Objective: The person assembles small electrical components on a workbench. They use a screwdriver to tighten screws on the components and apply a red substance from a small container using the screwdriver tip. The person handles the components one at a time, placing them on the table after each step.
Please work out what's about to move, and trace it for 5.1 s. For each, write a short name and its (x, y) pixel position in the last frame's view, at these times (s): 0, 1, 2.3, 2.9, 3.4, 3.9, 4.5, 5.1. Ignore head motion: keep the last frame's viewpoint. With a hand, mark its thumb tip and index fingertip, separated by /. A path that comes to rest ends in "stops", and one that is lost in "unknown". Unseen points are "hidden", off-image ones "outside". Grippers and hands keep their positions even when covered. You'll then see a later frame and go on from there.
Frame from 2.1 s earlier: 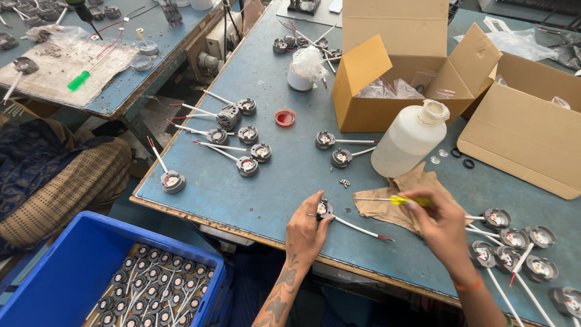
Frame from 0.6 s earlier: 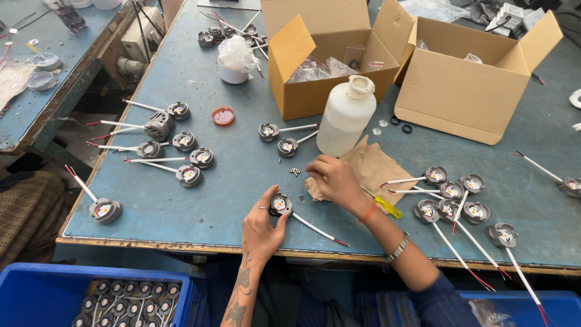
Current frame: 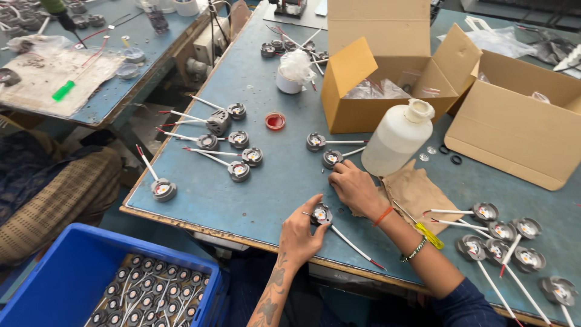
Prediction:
round grey component with white cable: (320, 215) (326, 223) stops
left hand: (326, 223)/(319, 193) (333, 234)/(328, 202) stops
right hand: (334, 184)/(334, 183) (357, 225)/(354, 218) (355, 231)/(353, 225) (362, 229)/(355, 223) (364, 230)/(358, 225) (368, 226)/(362, 219) (361, 228)/(359, 225) (340, 233)/(335, 228)

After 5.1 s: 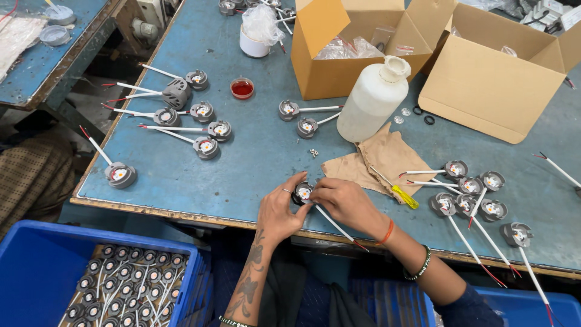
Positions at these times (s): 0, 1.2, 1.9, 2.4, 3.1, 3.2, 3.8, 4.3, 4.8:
yellow-handled screwdriver: (396, 189) (396, 189) (396, 189) (381, 175) (398, 190) (399, 189) (451, 188) (375, 189) (369, 187)
round grey component with white cable: (304, 193) (304, 193) (303, 193) (304, 194) (306, 193) (306, 193) (323, 202) (336, 208) (335, 205)
left hand: (309, 205)/(304, 172) (309, 205)/(304, 169) (310, 205)/(304, 169) (310, 205)/(304, 170) (310, 207)/(304, 170) (309, 207)/(304, 170) (326, 213)/(321, 178) (351, 208)/(360, 189) (348, 200)/(352, 192)
right hand: (318, 202)/(312, 198) (315, 204)/(314, 199) (318, 202)/(314, 196) (382, 178)/(378, 172) (411, 205)/(407, 188) (413, 205)/(408, 188) (468, 186)/(477, 177) (380, 187)/(387, 165) (371, 191)/(372, 161)

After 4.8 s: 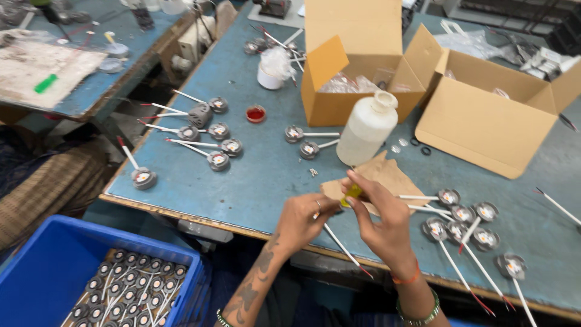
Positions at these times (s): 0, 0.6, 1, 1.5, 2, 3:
yellow-handled screwdriver: (350, 195) (351, 195) (348, 198) (350, 199) (333, 198) (342, 206)
left hand: (335, 210)/(338, 203) (334, 210)/(338, 202) (333, 211)/(337, 205) (331, 213)/(335, 206) (324, 224)/(324, 196) (325, 223)/(324, 194)
right hand: (352, 199)/(351, 171) (352, 199)/(351, 177) (350, 201)/(350, 180) (339, 204)/(348, 191) (347, 208)/(342, 199) (356, 209)/(359, 207)

